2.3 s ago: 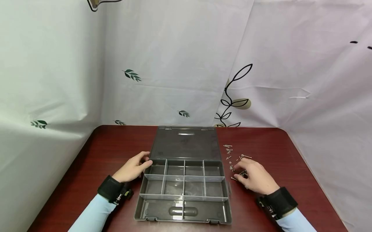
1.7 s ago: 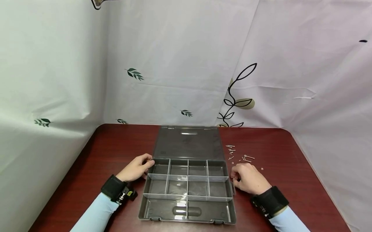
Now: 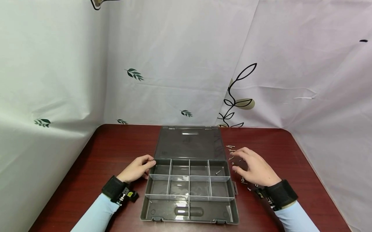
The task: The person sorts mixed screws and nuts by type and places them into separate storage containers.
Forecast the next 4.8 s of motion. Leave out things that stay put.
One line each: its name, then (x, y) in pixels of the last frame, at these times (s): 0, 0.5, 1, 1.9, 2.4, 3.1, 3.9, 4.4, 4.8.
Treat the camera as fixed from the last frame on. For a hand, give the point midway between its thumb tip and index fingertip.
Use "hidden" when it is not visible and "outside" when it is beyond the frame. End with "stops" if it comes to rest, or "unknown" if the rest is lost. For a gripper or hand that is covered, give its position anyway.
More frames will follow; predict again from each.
long silver screw: hidden (237, 169) (237, 169) (235, 165) (224, 167) (212, 175) stops
right hand: (234, 163) (238, 168) (240, 172) (240, 168) (225, 168) (238, 157) (249, 171) stops

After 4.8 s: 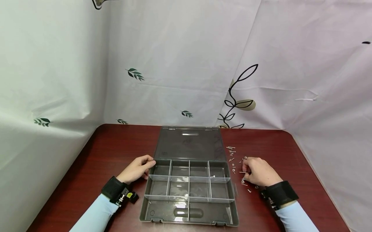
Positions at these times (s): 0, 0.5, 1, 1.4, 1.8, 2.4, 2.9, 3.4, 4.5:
long silver screw: (242, 172) (236, 164) (225, 167) (219, 171) stops
thin silver screw: hidden hidden hidden hidden hidden (246, 161) (246, 161) (246, 167) (230, 175)
right hand: (251, 174) (243, 167) (230, 168) (238, 154) (244, 153) (249, 160) (252, 165) (253, 169) (237, 178)

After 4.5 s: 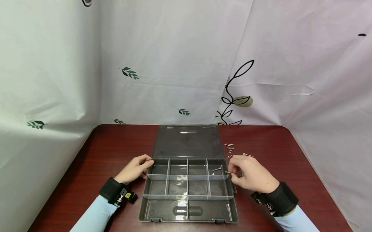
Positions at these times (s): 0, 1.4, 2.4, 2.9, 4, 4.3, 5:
thin silver screw: (228, 173) (217, 186) (217, 186) (217, 186) (217, 186) (217, 186) hidden
thin silver screw: (248, 155) (248, 155) (250, 161) (247, 161) (226, 175) (212, 193) (212, 193)
right hand: (236, 176) (247, 158) (256, 164) (254, 165) (231, 178) (225, 179) (230, 166)

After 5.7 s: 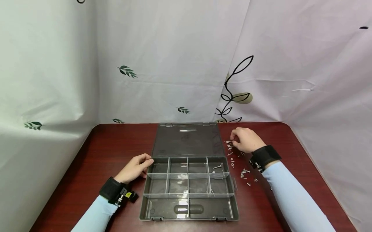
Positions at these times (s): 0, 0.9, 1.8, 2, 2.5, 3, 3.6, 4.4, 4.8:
thin silver screw: (228, 141) (232, 141) (219, 157) (220, 171) (212, 191) stops
thin silver screw: hidden hidden hidden (231, 146) (231, 146) (231, 146) (230, 147) (224, 152) (220, 172)
right hand: (235, 141) (238, 144) (227, 160) (223, 170) (226, 161) (235, 147) (237, 148) (232, 154) (228, 172)

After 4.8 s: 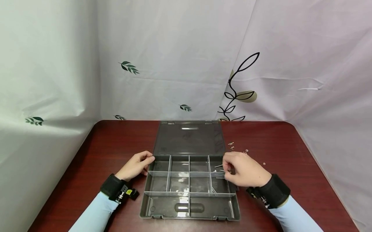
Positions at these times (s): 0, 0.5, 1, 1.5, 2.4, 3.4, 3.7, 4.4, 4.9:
thin silver screw: (222, 171) (218, 188) stops
thin silver screw: (231, 143) (231, 143) (231, 143) (231, 143) (232, 143) (226, 165) (221, 178) (218, 186) (218, 186)
right hand: (231, 172) (226, 179) (228, 165) (235, 146) (238, 144) (235, 167) (228, 180) (244, 163) (253, 170)

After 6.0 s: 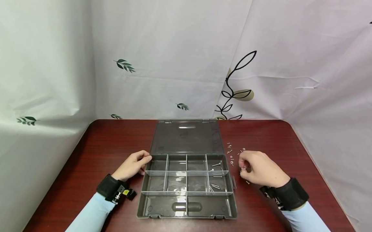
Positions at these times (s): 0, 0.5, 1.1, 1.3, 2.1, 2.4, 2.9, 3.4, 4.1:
short silver screw: (241, 169) (228, 195) (223, 213) (223, 213) hidden hidden hidden hidden hidden
short silver screw: (244, 169) (244, 169) (244, 169) (244, 169) (244, 169) (245, 169) (247, 168) (231, 180) (220, 202)
right hand: (248, 171) (232, 198) (230, 178) (239, 168) (248, 170) (251, 170) (254, 170) (237, 183) (221, 207)

